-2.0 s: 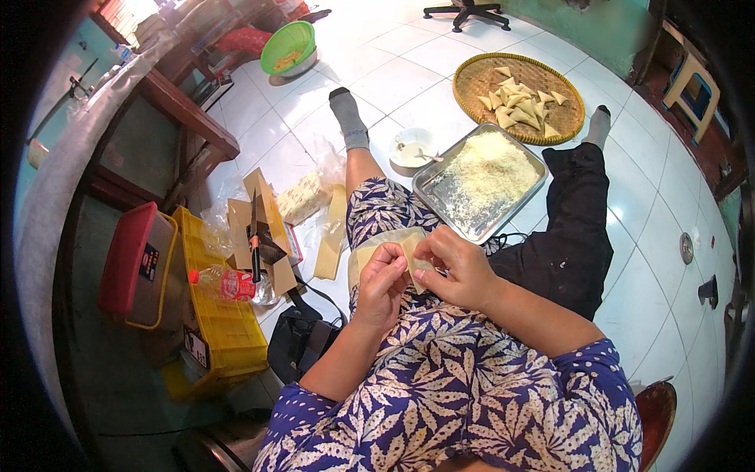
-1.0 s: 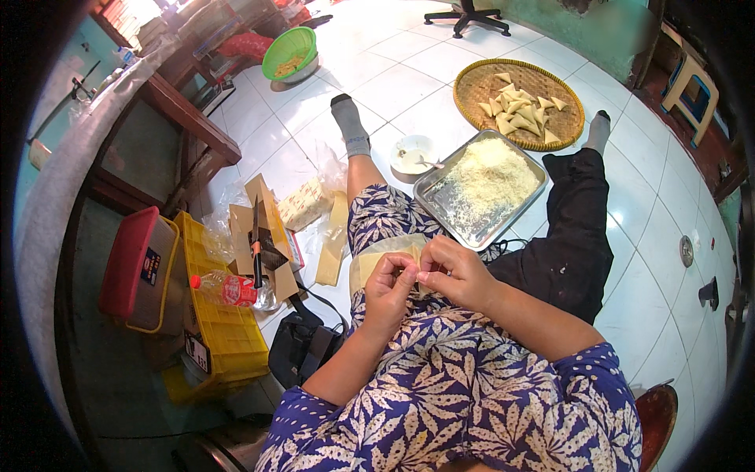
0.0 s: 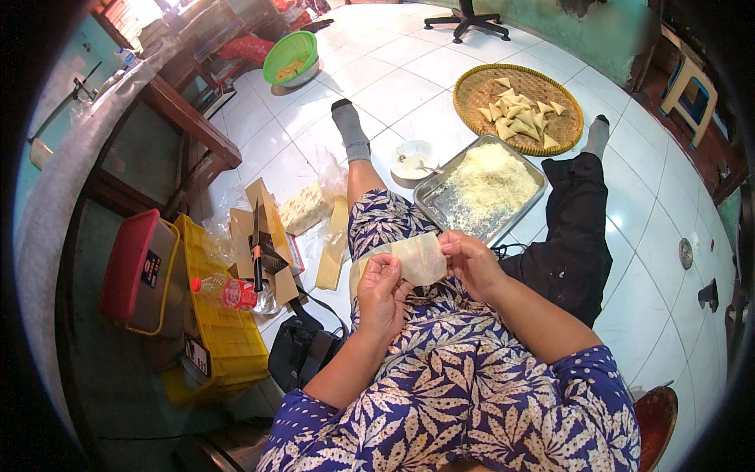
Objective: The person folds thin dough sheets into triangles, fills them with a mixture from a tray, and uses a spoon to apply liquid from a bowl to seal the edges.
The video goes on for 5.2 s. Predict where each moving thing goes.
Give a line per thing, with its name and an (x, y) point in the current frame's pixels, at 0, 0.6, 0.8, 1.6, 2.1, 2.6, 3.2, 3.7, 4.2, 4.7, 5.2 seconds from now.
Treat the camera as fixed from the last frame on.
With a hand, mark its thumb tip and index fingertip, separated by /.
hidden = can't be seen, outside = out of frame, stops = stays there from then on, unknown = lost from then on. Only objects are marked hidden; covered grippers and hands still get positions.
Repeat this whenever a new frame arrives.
thin dough sheet: (425, 257) (469, 211) (496, 195) (391, 227) (380, 270) stops
thin dough sheet: (403, 260) (370, 237) (377, 247) (378, 286) hidden hidden hidden hidden hidden hidden hidden
thin dough wrapper: hidden hidden hidden hidden hidden (323, 255) (275, 260) (417, 252) (429, 260) (463, 249) (444, 268)
left hand: (394, 261)/(393, 259) (314, 244)/(312, 233) (318, 270)/(317, 264) (318, 236)/(317, 230) (345, 209)/(351, 199) (316, 226)/(317, 219) (251, 235)/(251, 225) (330, 207)/(327, 188) (361, 266)/(358, 249) (447, 266)/(451, 249) (427, 262)/(429, 261)
right hand: (445, 245)/(441, 248) (521, 187)/(498, 180) (565, 175)/(548, 165) (464, 166)/(433, 159) (510, 250)/(506, 242) (497, 251)/(493, 244) (471, 264)/(464, 251) (482, 280)/(464, 268) (488, 238)/(483, 234) (474, 266)/(466, 254) (463, 281)/(456, 276)

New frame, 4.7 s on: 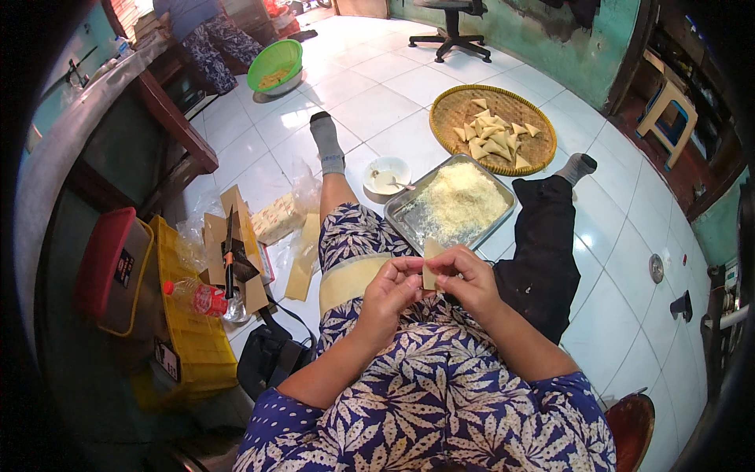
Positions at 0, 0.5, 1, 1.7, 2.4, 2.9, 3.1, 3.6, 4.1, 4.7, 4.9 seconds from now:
thin dough wrapper: (431, 262) (412, 279) (412, 278) (434, 260) (439, 261) (431, 263) (430, 274) (432, 254) (462, 233) (482, 233) (522, 213)
thin dough sheet: hidden hidden hidden hidden hidden hidden hidden (422, 245) (375, 241) (354, 272) (354, 280)
left hand: (415, 278)/(419, 262) (396, 273)/(398, 273) (392, 268)/(397, 267) (428, 292)/(437, 281) (432, 295)/(439, 286) (433, 291)/(426, 276) (420, 283)/(413, 267) (402, 254)/(399, 240) (322, 252)/(319, 243) (285, 291)/(284, 288) (287, 298)/(284, 294)
right hand: (441, 279)/(434, 267) (430, 293)/(424, 287) (433, 299)/(430, 286) (447, 282)/(450, 280) (451, 287)/(453, 287) (443, 288)/(444, 287) (448, 284)/(445, 283) (436, 280)/(417, 247) (500, 215)/(473, 213) (547, 209)/(526, 200) (548, 200)/(529, 193)

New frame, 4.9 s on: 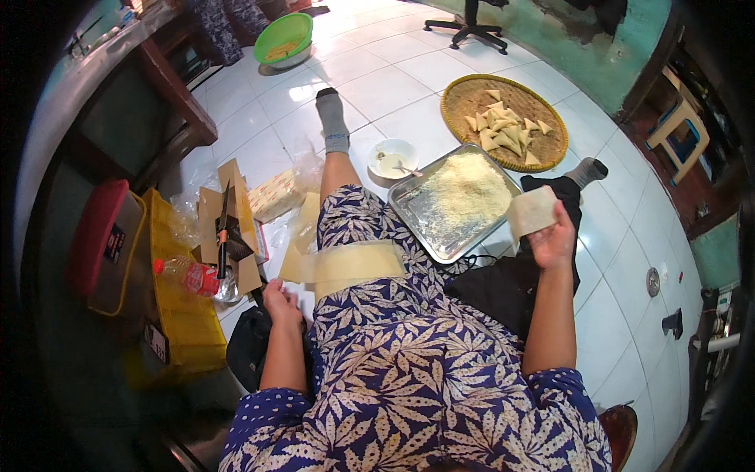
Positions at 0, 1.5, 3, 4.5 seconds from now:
thin dough wrapper: (532, 212) (396, 215) (478, 263) (454, 275)
left hand: (281, 280)/(279, 276) (396, 196)/(408, 183) (448, 269)/(470, 239) (431, 237)/(463, 235)
right hand: (560, 202)/(541, 192) (433, 285)/(423, 266) (491, 270)/(490, 244) (463, 300)/(465, 287)

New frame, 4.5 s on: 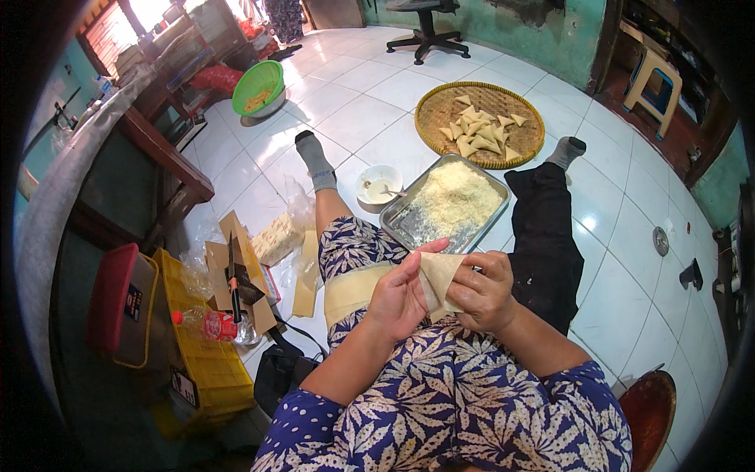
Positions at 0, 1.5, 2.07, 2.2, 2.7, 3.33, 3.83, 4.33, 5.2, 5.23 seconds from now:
thin dough wrapper: (440, 281) (442, 293) (412, 211) (403, 188) (411, 179) (439, 209) (435, 213) (431, 197) (445, 208) (446, 208)
left hand: (411, 250)/(443, 243) (447, 297)/(460, 282) (420, 228)/(418, 207) (413, 202)/(411, 187) (420, 186)/(420, 176) (443, 224)/(437, 203) (445, 225)/(437, 204) (437, 207)/(430, 189) (448, 223)/(441, 201) (448, 224)/(442, 202)
right hand: (454, 303)/(451, 290) (451, 276)/(436, 265) (486, 219)/(490, 214) (479, 229)/(483, 221) (461, 245)/(458, 237) (470, 203)/(462, 196) (448, 210)/(443, 205) (440, 260)/(430, 254) (469, 191)/(464, 184) (465, 192)/(459, 185)

